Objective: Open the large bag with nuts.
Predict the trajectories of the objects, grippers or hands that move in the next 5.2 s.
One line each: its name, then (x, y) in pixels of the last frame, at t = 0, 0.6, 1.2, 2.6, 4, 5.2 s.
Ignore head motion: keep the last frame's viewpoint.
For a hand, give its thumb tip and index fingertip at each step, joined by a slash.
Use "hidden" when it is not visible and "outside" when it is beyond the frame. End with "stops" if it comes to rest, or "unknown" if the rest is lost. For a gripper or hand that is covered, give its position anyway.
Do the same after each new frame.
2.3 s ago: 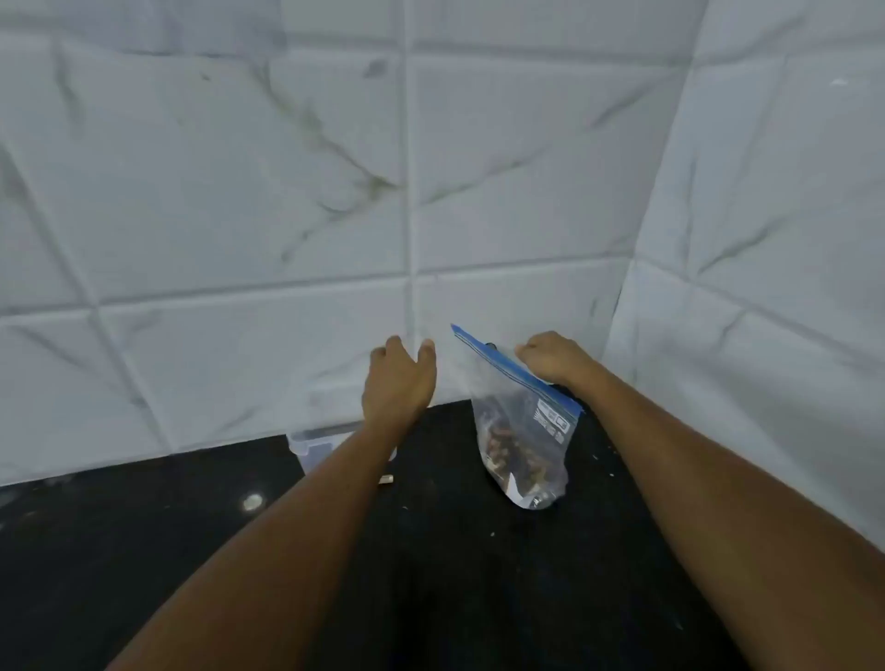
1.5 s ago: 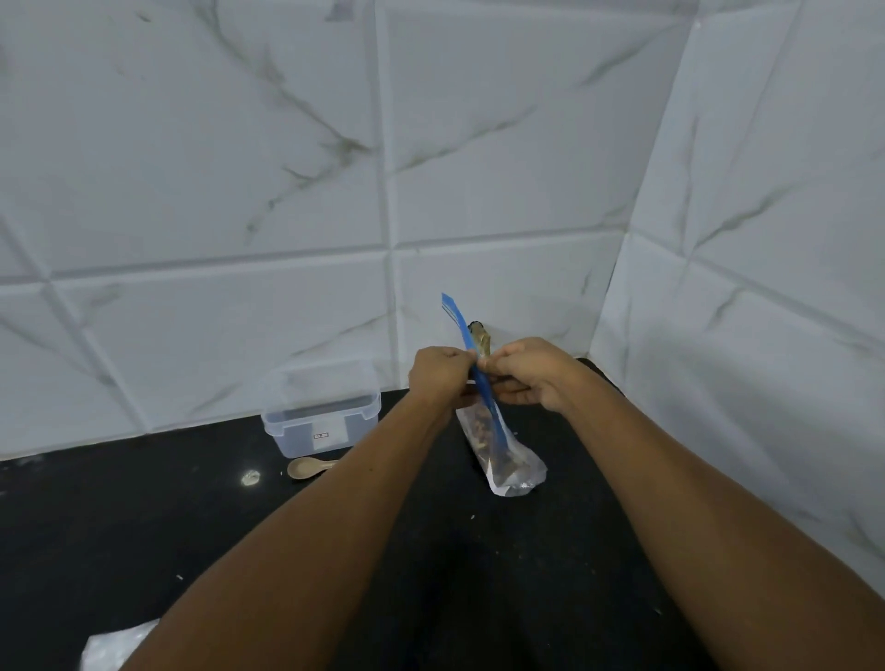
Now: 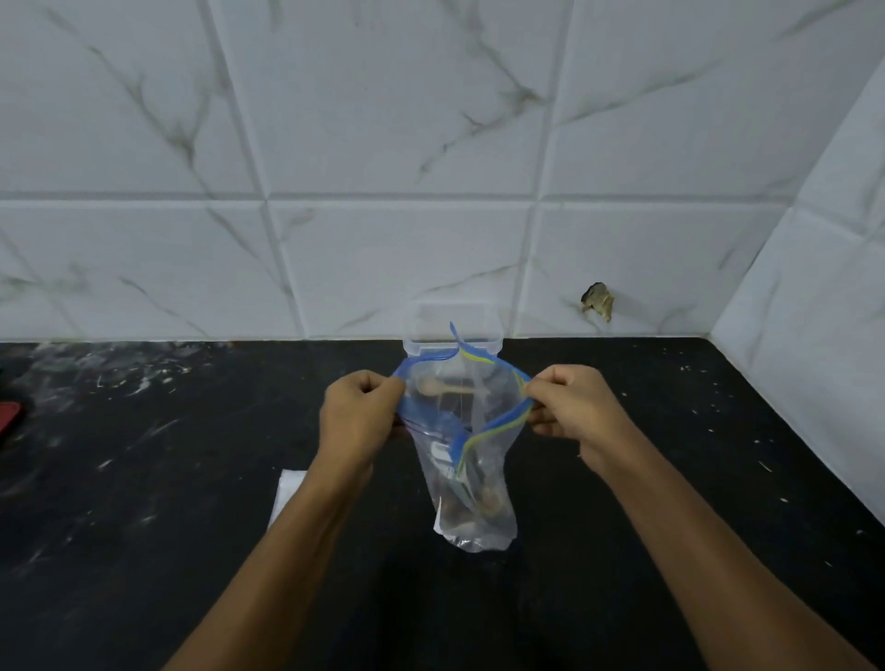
large blue-zip bag of nuts: (466, 450) (469, 444) (467, 455) (471, 481) (473, 466) (483, 469)
left hand: (396, 389)/(398, 404) (414, 366)/(395, 366) (386, 403)/(410, 394) (424, 372)/(436, 398) (429, 404)/(395, 412) (391, 399)/(397, 410)
right hand: (525, 388)/(523, 397) (528, 380)/(533, 372) (545, 389)/(520, 382) (525, 405)/(520, 413) (535, 424)/(524, 420) (546, 433)/(533, 433)

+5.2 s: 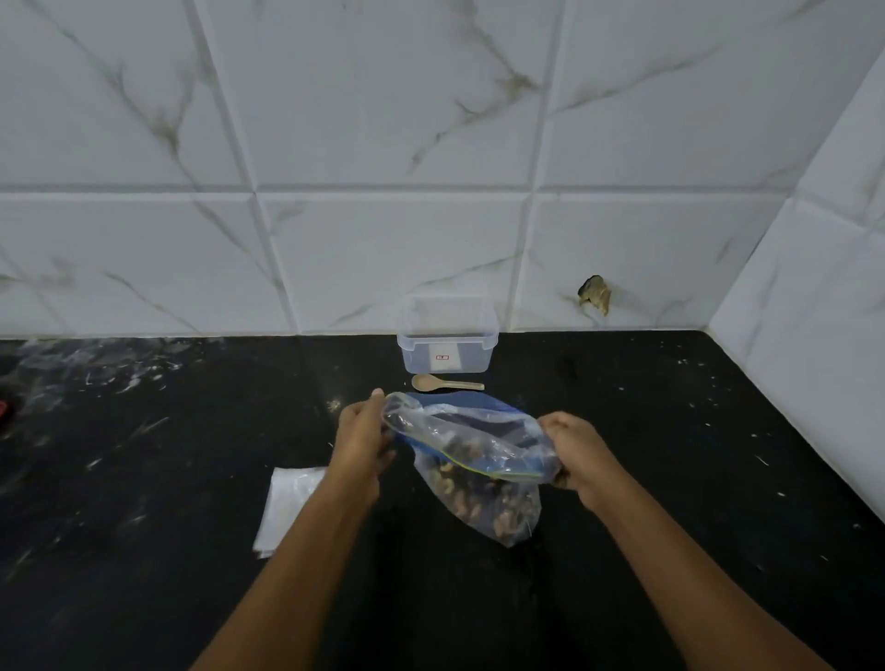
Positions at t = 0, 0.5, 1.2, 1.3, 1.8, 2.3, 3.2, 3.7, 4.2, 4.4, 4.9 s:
large blue-zip bag of nuts: (477, 466) (491, 485) (476, 468) (475, 480) (478, 492) (481, 460) (494, 506) (474, 482) (483, 516) (488, 514) (458, 469)
left hand: (383, 396)/(390, 407) (464, 428)/(440, 429) (404, 410)/(417, 413) (408, 408)/(421, 421) (456, 449)/(430, 457) (461, 449)/(445, 457) (452, 439)/(445, 433) (428, 403)/(442, 421) (457, 506)/(436, 528) (444, 510)/(442, 514) (399, 420)/(409, 426)
right hand: (541, 429)/(528, 429) (454, 433)/(452, 429) (537, 405)/(525, 404) (537, 413)/(525, 424) (483, 436)/(481, 441) (498, 398)/(483, 409) (488, 456)/(480, 454) (508, 409)/(500, 405) (460, 445)/(463, 419) (472, 431)/(466, 440) (515, 410)/(500, 414)

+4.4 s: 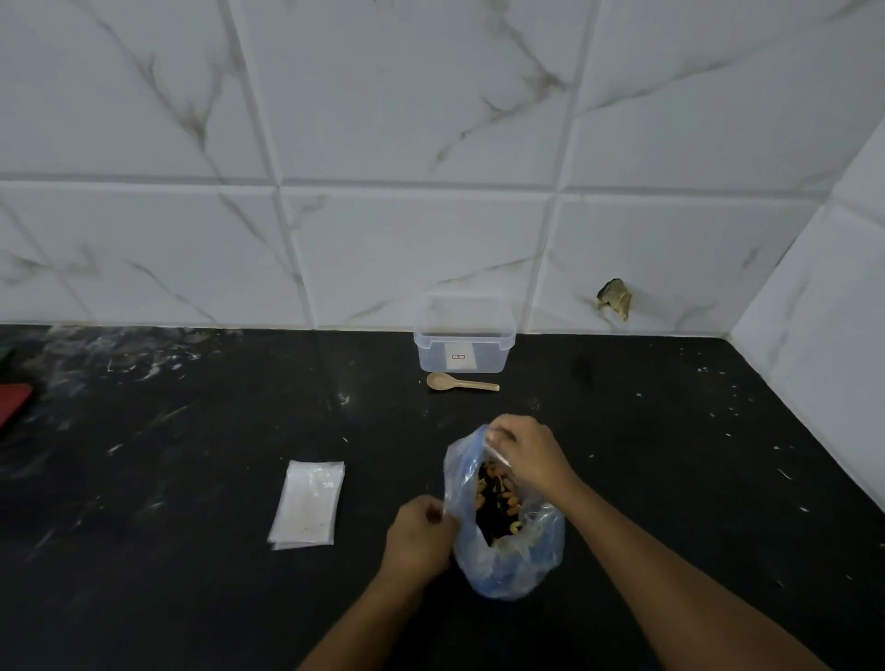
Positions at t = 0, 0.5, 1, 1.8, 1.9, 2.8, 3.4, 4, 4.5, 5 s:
large blue-zip bag of nuts: (503, 516) (473, 469) (475, 505) (478, 488) (477, 489) (485, 491) (470, 485) (483, 478) (485, 486) (493, 490)
left hand: (459, 510)/(457, 514) (416, 419)/(425, 425) (449, 493)/(412, 485) (431, 460)/(398, 453) (444, 469)/(400, 474) (465, 478)/(408, 453) (417, 455)/(402, 429) (468, 505)/(448, 518) (467, 492)/(469, 466) (474, 486)/(491, 464)
right hand: (489, 432)/(483, 441) (533, 412)/(518, 416) (490, 461)/(490, 453) (521, 444)/(524, 446) (498, 440)/(506, 415) (502, 462)/(512, 411) (535, 465)/(534, 466) (541, 440)/(541, 431) (499, 481)/(499, 460) (504, 499)/(506, 464)

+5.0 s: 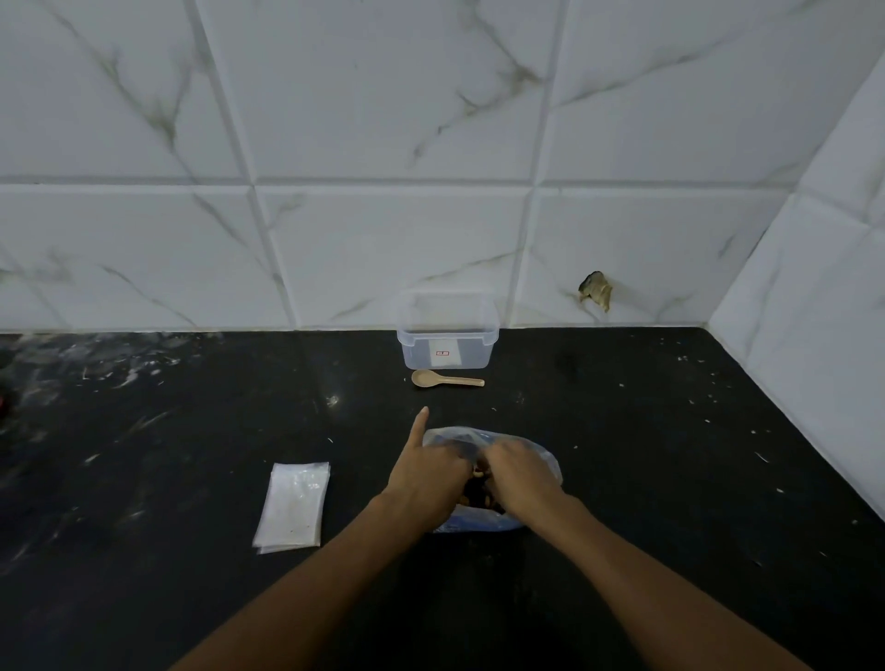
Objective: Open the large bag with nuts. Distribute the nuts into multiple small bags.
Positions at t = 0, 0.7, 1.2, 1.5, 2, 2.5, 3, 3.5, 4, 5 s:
small clear zip bag: hidden hidden hidden (294, 502) (296, 504) (286, 485) (337, 459) (389, 479) (429, 444) (407, 390)
left hand: (460, 482)/(476, 459) (450, 484)/(465, 465) (280, 463)/(291, 450) (251, 516)/(261, 491) (251, 522)/(267, 495) (258, 457)/(268, 475) (327, 432)/(332, 445) (397, 428)/(400, 451) (416, 424)/(413, 412) (430, 402)/(412, 359)
right hand: (489, 493)/(491, 459) (494, 494)/(488, 461) (348, 462)/(342, 466) (307, 504)/(318, 506) (302, 517)/(312, 513) (301, 489)/(306, 490) (344, 470)/(351, 475) (398, 441)/(393, 447) (451, 426)/(445, 429) (446, 364)/(441, 372)

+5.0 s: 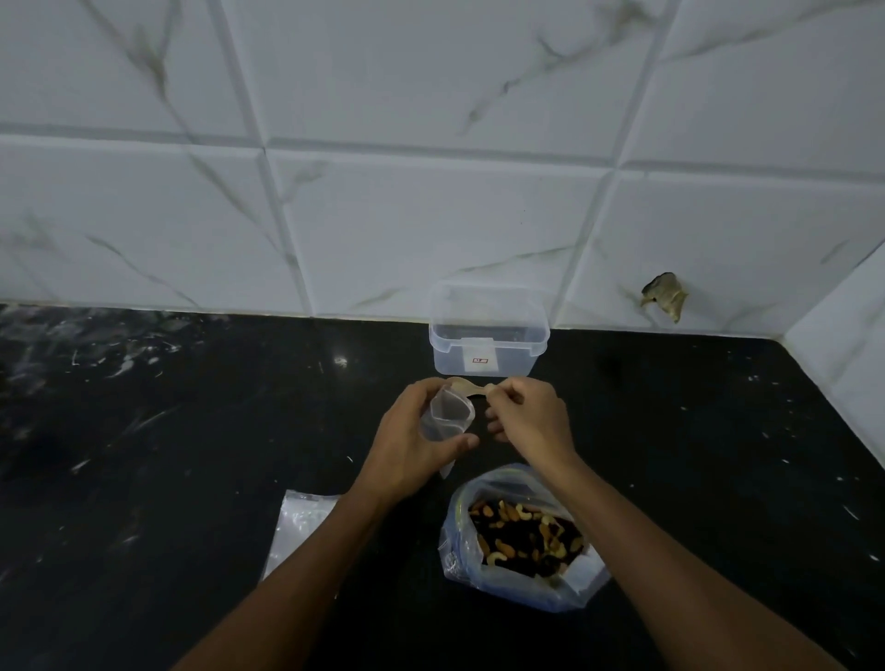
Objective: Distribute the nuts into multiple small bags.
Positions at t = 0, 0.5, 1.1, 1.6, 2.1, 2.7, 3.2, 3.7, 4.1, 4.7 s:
small clear zip bag: (447, 422) (449, 409) (439, 424) (469, 519) (487, 550) (492, 519) (522, 523) (520, 518) (525, 516) (495, 498)
small wooden spoon: (478, 389) (481, 389) (508, 396) (579, 516) (546, 544) (582, 517) (556, 515) (542, 517) (544, 509) (603, 453)
left hand: (475, 440)/(453, 383) (471, 427)/(453, 376) (467, 451)/(440, 377) (504, 563)/(479, 467) (516, 585)/(503, 504) (525, 555)/(497, 468) (551, 548)/(520, 470) (558, 545)/(516, 465) (561, 542)/(526, 463) (536, 514)/(498, 455)
right hand: (493, 389)/(487, 399) (497, 394)/(493, 402) (528, 416)/(526, 414) (617, 544)/(615, 534) (565, 537)/(558, 551) (623, 522)/(609, 530) (576, 499)/(571, 509) (565, 517)/(559, 497) (561, 491)/(561, 501) (647, 441)/(606, 456)

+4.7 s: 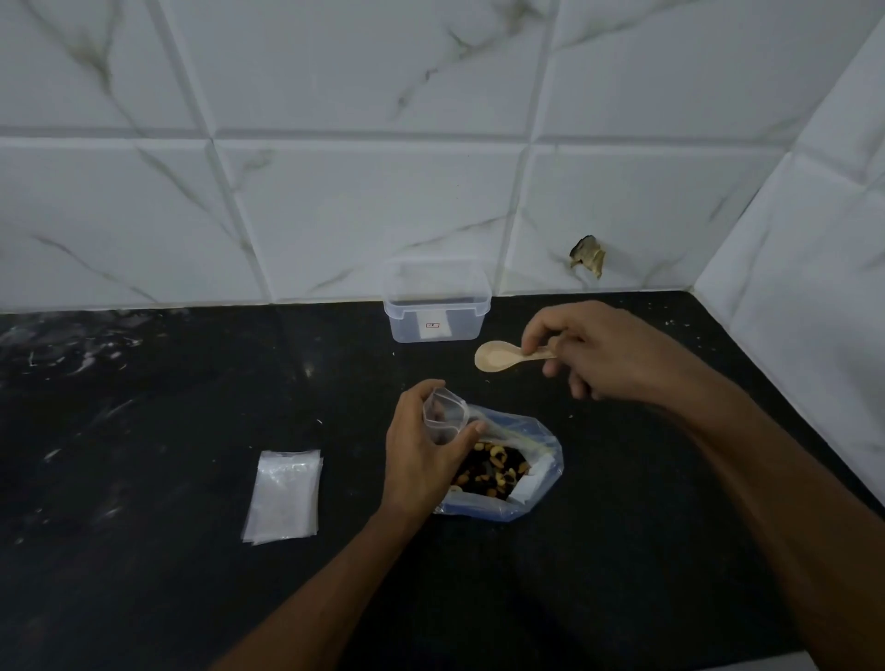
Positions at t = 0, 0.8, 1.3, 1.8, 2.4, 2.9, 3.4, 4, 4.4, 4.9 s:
small clear zip bag: (445, 418) (465, 420) (442, 428) (452, 438) (452, 418) (469, 417) (465, 412) (444, 420) stops
small wooden spoon: (520, 356) (473, 387) (514, 422) (492, 466) (521, 438) (512, 386) (480, 403) (535, 425) (494, 464) (500, 457)
left hand: (479, 426)/(445, 382) (496, 440)/(472, 393) (467, 445)/(447, 404) (475, 460)/(456, 414) (477, 442)/(454, 402) (490, 441)/(467, 404) (491, 434)/(460, 392) (468, 439)/(444, 402) stops
right hand: (551, 341)/(521, 355) (482, 396)/(486, 413) (537, 424)/(514, 419) (503, 458)/(492, 463) (550, 432)/(536, 433) (542, 369)/(531, 374) (506, 435)/(491, 405) (546, 412)/(540, 417) (508, 457)/(501, 460) (516, 451)/(505, 450)

